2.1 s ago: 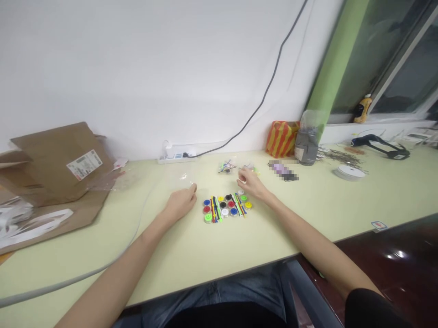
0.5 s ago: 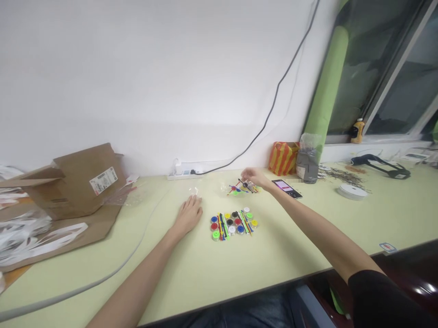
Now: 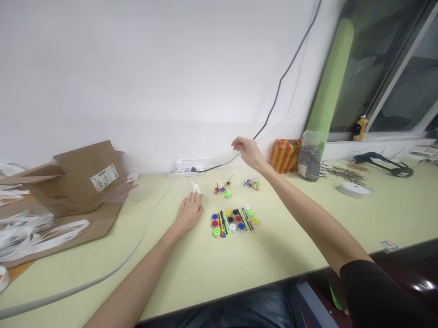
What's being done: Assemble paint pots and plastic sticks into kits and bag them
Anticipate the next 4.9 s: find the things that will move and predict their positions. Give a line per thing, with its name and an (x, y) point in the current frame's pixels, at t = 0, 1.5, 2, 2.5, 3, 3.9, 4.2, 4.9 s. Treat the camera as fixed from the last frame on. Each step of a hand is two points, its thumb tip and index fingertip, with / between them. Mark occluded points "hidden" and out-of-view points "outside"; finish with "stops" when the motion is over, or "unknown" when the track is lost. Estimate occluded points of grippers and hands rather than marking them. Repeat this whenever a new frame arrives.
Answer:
green round plastic piece: (227, 195) hidden (230, 183) (219, 201) (220, 203) (223, 207) (222, 208) (205, 199)
green plastic stick: (229, 193) hidden (231, 182) (221, 198) (217, 213) (224, 205) (224, 205) (232, 195)
left hand: (202, 204)/(203, 196) (198, 203)/(200, 194) (205, 199)/(201, 186) (219, 209)/(218, 207) (217, 211)/(220, 211) (224, 211)/(226, 210) (225, 215)/(225, 210) (207, 201)/(207, 198)
right hand: (241, 148)/(232, 147) (229, 195)/(225, 197) (229, 184)/(231, 186) (219, 204)/(221, 208) (221, 211)/(217, 216) (228, 208)/(230, 213) (226, 209)/(230, 213) (233, 201)/(236, 205)

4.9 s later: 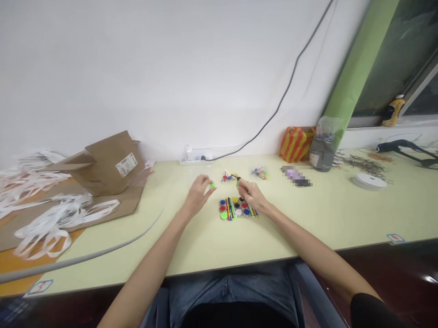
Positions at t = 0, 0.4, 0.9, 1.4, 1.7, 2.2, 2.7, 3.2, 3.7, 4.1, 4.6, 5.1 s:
green round plastic piece: (213, 186) (208, 195) (213, 200) stops
green plastic stick: (237, 183) (241, 182) (238, 187) (239, 190) (229, 193) (204, 207) (206, 215) (207, 213) (209, 215) stops
black round plastic piece: (238, 178) (238, 178) (238, 178) (238, 178) (238, 178) (238, 178) (238, 178) (238, 178) (238, 178) (238, 178) (240, 175) (224, 186)
black plastic stick: (242, 180) (242, 180) (242, 180) (242, 180) (242, 180) (242, 180) (242, 180) (242, 180) (242, 180) (242, 180) (238, 175) (220, 183)
left hand: (215, 188)/(215, 185) (211, 198)/(212, 196) (217, 202)/(216, 202) (216, 199)/(217, 200) (221, 196)/(223, 198) (205, 206)/(201, 207) (207, 210)/(201, 212) (212, 209)/(205, 211) (214, 211)/(204, 214) (214, 212)/(204, 214) (216, 202)/(203, 212) (225, 193)/(226, 186)
right hand: (239, 189)/(242, 193) (242, 182)/(244, 187) (237, 184)/(239, 190) (237, 185)/(239, 193) (230, 192)/(230, 196) (237, 189)/(232, 188) (241, 187)/(235, 187) (240, 188)/(235, 189) (239, 189)/(234, 190) (245, 176)/(242, 172) (244, 178)/(241, 174) (228, 188)/(224, 182)

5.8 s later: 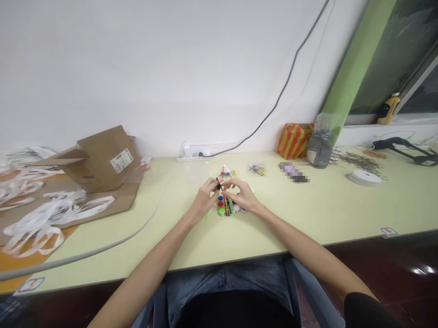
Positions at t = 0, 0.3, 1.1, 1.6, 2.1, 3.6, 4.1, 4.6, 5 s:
black round plastic piece: (219, 186) (220, 188) (226, 190) (221, 188) (228, 206) (210, 189) (211, 200) (213, 203) (214, 205)
black plastic stick: (220, 186) (221, 190) (227, 185) (223, 185) (231, 208) (248, 175) stops
left hand: (220, 190)/(225, 188) (223, 193)/(224, 195) (229, 194)/(226, 191) (223, 189)/(223, 189) (234, 208)/(229, 208) (215, 194)/(212, 190) (213, 204)/(215, 201) (214, 207)/(215, 204) (217, 209)/(216, 206)
right hand: (223, 192)/(221, 186) (223, 191)/(220, 188) (225, 191)/(229, 190) (221, 185)/(224, 187) (229, 202)/(232, 208) (243, 172)/(247, 176) stops

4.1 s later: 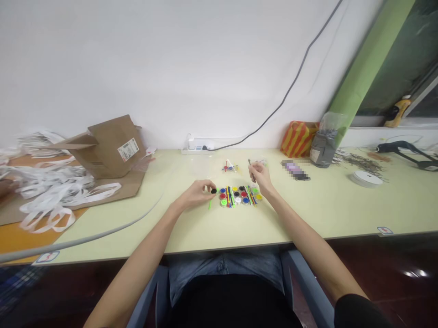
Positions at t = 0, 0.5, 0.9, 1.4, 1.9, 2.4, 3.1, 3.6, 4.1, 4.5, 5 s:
black plastic stick: (252, 170) (253, 169) (252, 169) (247, 171) (230, 184) (209, 192) (208, 200) stops
yellow round plastic piece: (235, 167) (235, 167) (235, 167) (235, 167) (235, 167) (235, 167) (235, 167) (235, 167) (235, 167) (237, 167) (228, 178)
yellow plastic stick: (237, 169) (237, 169) (237, 169) (237, 169) (237, 169) (237, 169) (237, 169) (237, 169) (237, 169) (238, 168) (228, 179)
left hand: (215, 195)/(217, 192) (216, 197)/(217, 195) (219, 199)/(218, 197) (220, 198)/(219, 197) (224, 192)/(221, 198) (203, 199)/(195, 201) (208, 198)/(205, 200) (210, 196)/(205, 200) (211, 193)/(206, 199) (210, 189)/(207, 196) (217, 186)/(218, 186)
right hand: (248, 166)/(251, 170) (250, 166)/(253, 169) (248, 166)/(251, 170) (243, 170)/(245, 172) (230, 186)/(226, 184) (243, 171)/(242, 172) (244, 171)/(243, 171) (244, 171)/(243, 172) (245, 170)/(244, 162) (240, 170)/(241, 170) (229, 177)/(231, 177)

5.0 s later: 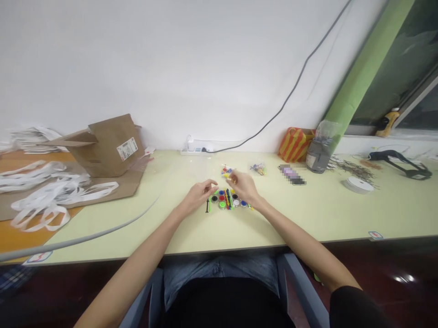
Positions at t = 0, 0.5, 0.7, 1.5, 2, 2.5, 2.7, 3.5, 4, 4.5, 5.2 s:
yellow round plastic piece: (228, 180) (220, 187) (222, 186) (209, 178) (217, 199) (217, 204) stops
yellow plastic stick: (228, 181) (223, 186) (225, 184) (235, 180) (238, 183) (238, 183) (238, 183) (210, 192) (208, 198) stops
left hand: (217, 188)/(217, 189) (221, 192)/(218, 193) (223, 193)/(222, 193) (211, 181)/(209, 180) (220, 202)/(218, 199) (219, 208)/(219, 204) (219, 209)/(219, 204) (208, 194)/(201, 200) (204, 203)/(198, 208) (208, 203)/(200, 209) (210, 197)/(204, 203)
right hand: (228, 180)/(230, 180) (223, 188)/(221, 186) (222, 188)/(223, 188) (233, 181)/(236, 182) (236, 178)/(238, 180) (236, 178)/(238, 179) (236, 178)/(237, 180) (231, 184)/(229, 180) (234, 181)/(233, 181) stops

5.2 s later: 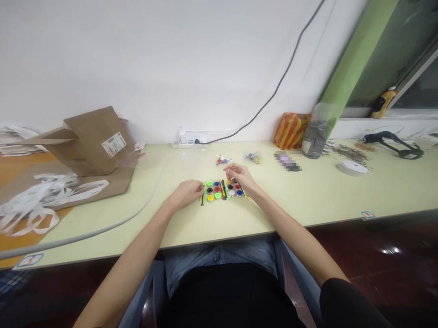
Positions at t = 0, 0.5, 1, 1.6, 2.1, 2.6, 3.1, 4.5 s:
blue round piece with stick: (225, 161) (225, 161) (225, 161) (224, 161) (229, 158) (221, 156) (208, 172) (215, 178)
left hand: (204, 189)/(199, 196) (204, 192)/(197, 198) (201, 188)/(198, 197) (201, 182)/(197, 193) (200, 179)/(198, 189) (207, 180)/(208, 175) (212, 179)/(211, 173) (214, 181)/(214, 181)
right hand: (226, 172)/(226, 172) (226, 172)/(226, 172) (240, 163)/(237, 159) (227, 162)/(226, 162) (232, 157)/(233, 158) (224, 158)/(225, 159) (211, 175)/(209, 177) (211, 183)/(215, 182)

